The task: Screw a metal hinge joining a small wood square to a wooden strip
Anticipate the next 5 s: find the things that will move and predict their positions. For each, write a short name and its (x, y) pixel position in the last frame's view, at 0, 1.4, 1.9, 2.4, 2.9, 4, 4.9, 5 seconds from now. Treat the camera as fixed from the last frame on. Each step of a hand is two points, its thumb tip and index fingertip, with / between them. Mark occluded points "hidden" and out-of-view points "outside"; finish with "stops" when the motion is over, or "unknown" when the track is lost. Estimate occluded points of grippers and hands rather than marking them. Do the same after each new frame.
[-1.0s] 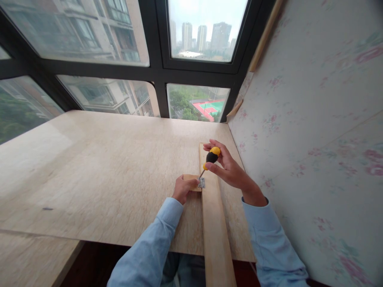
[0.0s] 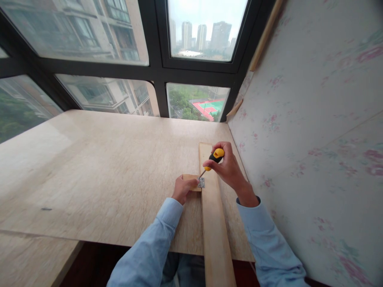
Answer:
right hand: (202, 162)/(214, 149) (212, 165)/(206, 145) (211, 164)/(208, 141) (211, 163)/(208, 141) (211, 165)/(210, 139) (204, 169)/(207, 141) (205, 169)/(204, 151) (201, 165)/(208, 148)

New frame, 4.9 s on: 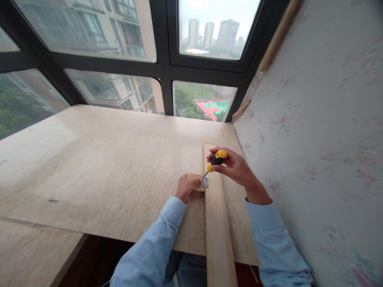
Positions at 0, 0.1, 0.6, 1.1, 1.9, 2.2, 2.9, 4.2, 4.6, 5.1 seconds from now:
right hand: (211, 169)/(211, 151) (207, 165)/(214, 148) (211, 166)/(210, 149) (211, 168)/(211, 151) (215, 164)/(217, 139) (213, 166)/(213, 145) (212, 161)/(218, 144) (219, 169)/(217, 145) (215, 163)/(218, 141) (211, 163)/(217, 153)

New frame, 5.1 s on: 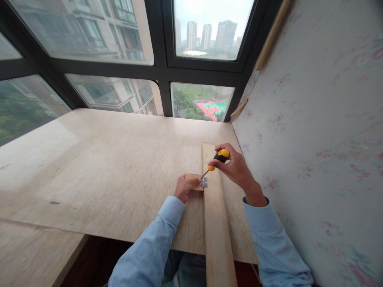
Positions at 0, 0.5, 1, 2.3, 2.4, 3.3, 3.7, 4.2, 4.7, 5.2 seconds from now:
yellow and black screwdriver: (217, 161) (217, 161) (213, 163) (214, 163) (216, 161) (207, 163) (208, 161) (215, 161) stops
right hand: (208, 163)/(214, 152) (209, 164)/(214, 151) (213, 170)/(209, 154) (208, 169)/(211, 151) (208, 165)/(215, 153) (213, 167)/(206, 151) (206, 165)/(207, 148) (205, 166)/(216, 151) (207, 164)/(217, 155) (207, 165)/(218, 157)

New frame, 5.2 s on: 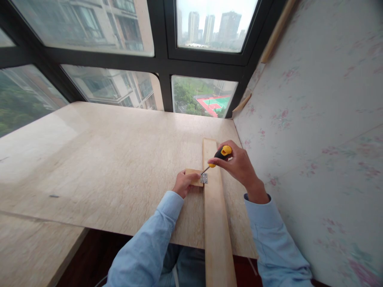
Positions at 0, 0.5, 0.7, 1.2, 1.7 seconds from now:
yellow and black screwdriver: (218, 159) (235, 156) (234, 156) (234, 158) (247, 169)
right hand: (209, 161)/(219, 152) (236, 140)/(239, 145) (236, 140)/(238, 146) (236, 141)/(237, 148) (248, 150)/(247, 159)

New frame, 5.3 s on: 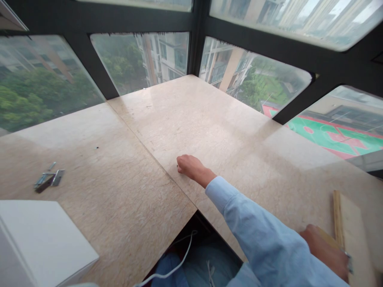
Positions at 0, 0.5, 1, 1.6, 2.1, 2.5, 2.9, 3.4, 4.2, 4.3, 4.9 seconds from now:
small metal screw: (178, 167) (215, 182) (382, 258) (373, 271) (349, 261) (346, 257) (343, 256) (350, 259) stops
right hand: (181, 168)/(179, 170) (215, 180)/(216, 178) outside/(373, 245) (380, 273)/(374, 269) (355, 265)/(351, 262) (352, 263)/(350, 264) (348, 262)/(344, 260) (355, 264)/(350, 263) outside outside outside

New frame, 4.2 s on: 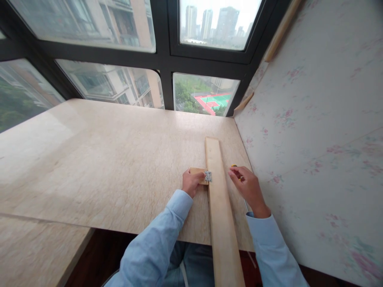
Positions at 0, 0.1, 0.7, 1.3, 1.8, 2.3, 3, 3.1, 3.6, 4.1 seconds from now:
yellow and black screwdriver: (236, 171) (237, 179) (240, 169) (226, 160) (227, 162) (225, 164) (225, 166) (226, 165) (226, 166) (227, 168)
right hand: (230, 172)/(229, 170) (236, 174)/(239, 171) (240, 169)/(235, 170) (225, 164)/(221, 159) (226, 166)/(222, 161) (223, 168)/(221, 163) (216, 173)/(225, 164) (217, 172)/(222, 162) (219, 173)/(227, 157) (224, 178)/(228, 158)

